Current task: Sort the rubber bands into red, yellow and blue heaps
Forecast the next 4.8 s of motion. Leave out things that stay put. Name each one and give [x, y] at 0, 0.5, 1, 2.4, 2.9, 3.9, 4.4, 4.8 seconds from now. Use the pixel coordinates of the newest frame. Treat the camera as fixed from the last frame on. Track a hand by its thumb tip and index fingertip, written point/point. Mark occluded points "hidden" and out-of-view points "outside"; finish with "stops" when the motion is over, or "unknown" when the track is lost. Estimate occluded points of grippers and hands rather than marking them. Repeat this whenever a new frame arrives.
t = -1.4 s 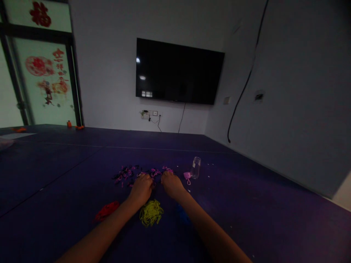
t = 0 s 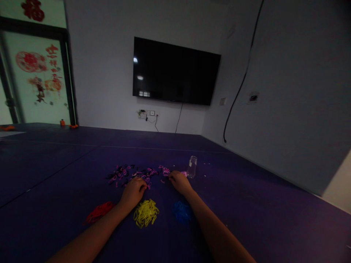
left hand: [145, 188]/[147, 190] [143, 187]/[148, 189] [143, 187]/[149, 189] [142, 183]/[150, 181] stops

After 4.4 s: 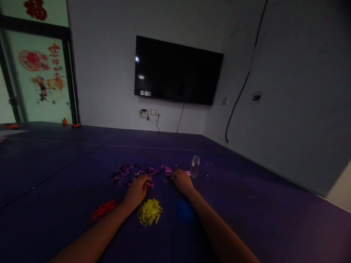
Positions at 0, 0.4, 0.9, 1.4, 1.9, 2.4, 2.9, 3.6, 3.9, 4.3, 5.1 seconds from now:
bunch of black rubber bands: hidden hidden [179, 172] [213, 201] [219, 207] stops
left hand: [146, 183]/[152, 182] [146, 183]/[153, 182] [146, 183]/[153, 181] [176, 183]/[182, 181] [212, 202]/[217, 205] [211, 202]/[216, 206] [211, 202]/[216, 202] [143, 169]/[146, 172] unknown
right hand: [172, 178]/[173, 178] [173, 177]/[173, 177] [183, 173]/[183, 174] [215, 201]/[215, 205] [221, 206]/[219, 208] [221, 205]/[217, 208] [225, 204]/[216, 204] [221, 201]/[214, 200] [220, 200]/[214, 199] [218, 200]/[213, 200] [216, 199]/[212, 202]

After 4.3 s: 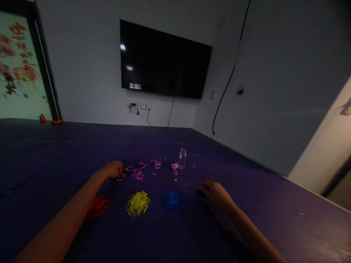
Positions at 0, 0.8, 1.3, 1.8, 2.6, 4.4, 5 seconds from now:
left hand: [116, 177]/[119, 179] [114, 174]/[119, 175] [112, 175]/[117, 175] [112, 179]/[118, 178] [119, 174]/[125, 172] unknown

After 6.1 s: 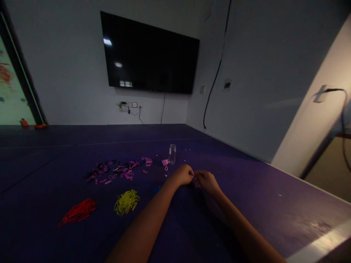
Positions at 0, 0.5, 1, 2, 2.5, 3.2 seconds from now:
pink rubber band: [194, 176] [185, 156] hidden hidden hidden hidden
left hand: [191, 178]/[196, 178] [186, 157]/[188, 157] [114, 158]/[116, 161] [92, 183]/[92, 182] stops
right hand: [197, 174]/[193, 176] [191, 173]/[187, 175] [186, 177]/[181, 175] [124, 173]/[115, 174] [122, 171]/[117, 173] [127, 165]/[123, 165]

